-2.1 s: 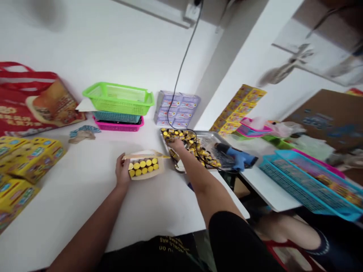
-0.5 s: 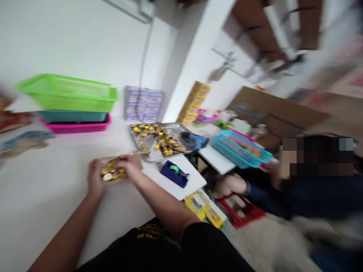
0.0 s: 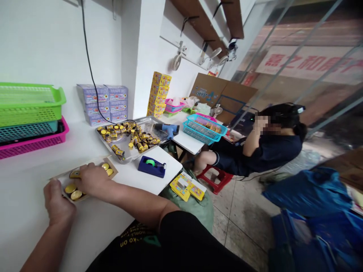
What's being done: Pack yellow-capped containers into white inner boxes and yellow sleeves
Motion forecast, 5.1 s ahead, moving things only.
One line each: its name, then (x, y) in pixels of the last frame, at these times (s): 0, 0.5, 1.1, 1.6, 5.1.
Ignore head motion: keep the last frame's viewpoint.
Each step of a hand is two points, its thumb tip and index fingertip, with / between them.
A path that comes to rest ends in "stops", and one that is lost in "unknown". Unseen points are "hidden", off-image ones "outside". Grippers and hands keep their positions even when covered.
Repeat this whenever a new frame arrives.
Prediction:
open cardboard box with white window lid: (87, 182) (94, 179) (89, 184) (87, 183) (97, 192)
handful of yellow-capped containers: (76, 174) (85, 179) (88, 182) (95, 176) hidden
right hand: (74, 182)/(82, 173) (77, 178)/(81, 180) (83, 190)/(92, 174) (97, 177)/(94, 171) unknown

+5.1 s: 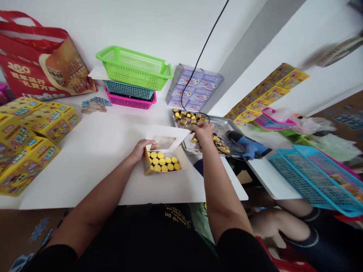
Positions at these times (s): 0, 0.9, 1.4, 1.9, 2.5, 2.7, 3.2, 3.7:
pair of yellow-capped containers: hidden hidden (197, 141) (206, 139) (181, 145) (192, 142) (183, 148) hidden
left hand: (153, 141)/(155, 145) (155, 141)/(158, 146) (151, 137)/(157, 144) (150, 133)/(146, 140) (180, 155)/(177, 146) (176, 161)/(174, 160) (171, 161)/(167, 157) (168, 158)/(168, 155)

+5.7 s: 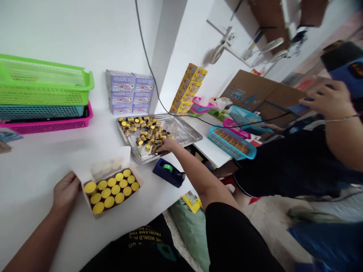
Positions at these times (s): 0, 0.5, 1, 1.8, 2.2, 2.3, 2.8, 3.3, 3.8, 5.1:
handful of yellow-capped containers: hidden hidden (157, 141) (109, 187) (109, 182) (109, 182) (108, 180) (111, 172) (107, 190) hidden
left hand: (82, 177)/(84, 177) (85, 177)/(85, 178) (43, 177)/(45, 181) (101, 193)/(107, 187) (98, 191)/(102, 184) (98, 191)/(100, 184) (104, 185)/(99, 181) (112, 179)/(108, 175) (82, 181)/(78, 181) (97, 194)/(87, 182)

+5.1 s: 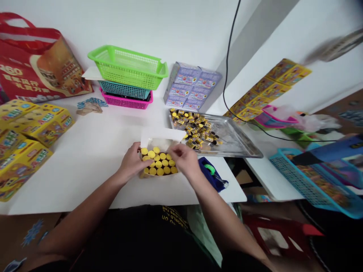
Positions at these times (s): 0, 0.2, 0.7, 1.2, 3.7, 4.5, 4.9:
small yellow-capped container: hidden hidden (204, 139) (162, 161) (154, 159) hidden hidden
small yellow-capped container: hidden hidden hidden hidden hidden (199, 138) (166, 157)
left hand: (151, 159)/(145, 147) (150, 159)/(145, 147) (153, 152)/(151, 148) (157, 163)/(160, 155) (130, 139)/(142, 149) (138, 145)/(145, 155) unknown
right hand: (172, 151)/(173, 150) (196, 142)/(196, 141) (194, 141)/(198, 139) (165, 166)/(162, 162) (180, 147)/(177, 145) (195, 132)/(201, 134) (163, 162)/(170, 154)

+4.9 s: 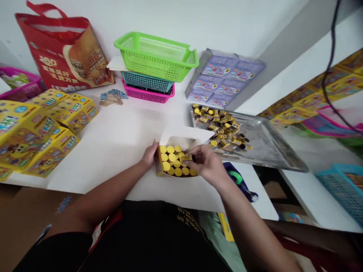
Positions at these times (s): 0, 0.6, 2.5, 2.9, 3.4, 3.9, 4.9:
small yellow-capped container: (187, 158) (181, 164) hidden hidden hidden hidden hidden
handful of yellow-capped containers: hidden hidden (250, 134) (192, 159) (201, 163) (216, 175) (229, 184)
right hand: (183, 163)/(192, 155) (178, 171)/(177, 161) (245, 132)/(250, 131) (191, 165)/(192, 158) (205, 154)/(201, 152) (215, 161)/(208, 159) (231, 178)/(222, 168)

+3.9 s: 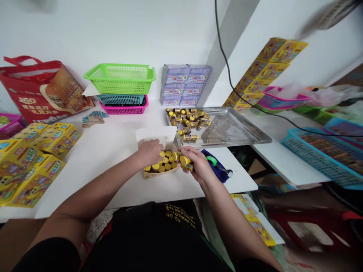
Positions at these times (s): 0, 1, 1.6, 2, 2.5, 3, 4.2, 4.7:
handful of yellow-capped containers: (185, 162) (194, 165) (176, 153) (177, 154) (171, 155) (169, 154) hidden hidden
small yellow-capped container: hidden hidden hidden hidden hidden hidden (181, 133) (189, 152)
left hand: (160, 157)/(159, 153) (164, 166)/(160, 164) (173, 153)/(171, 146) (172, 157)/(169, 150) (164, 152)/(165, 150) (161, 153)/(162, 151) (169, 161)/(170, 161) (169, 165)/(175, 163)
right hand: (180, 150)/(179, 150) (193, 160)/(187, 154) (172, 143)/(174, 146) (180, 155)/(176, 148) (169, 157)/(170, 151) (172, 157)/(168, 152) (185, 142)/(181, 137) (186, 154)/(191, 147)

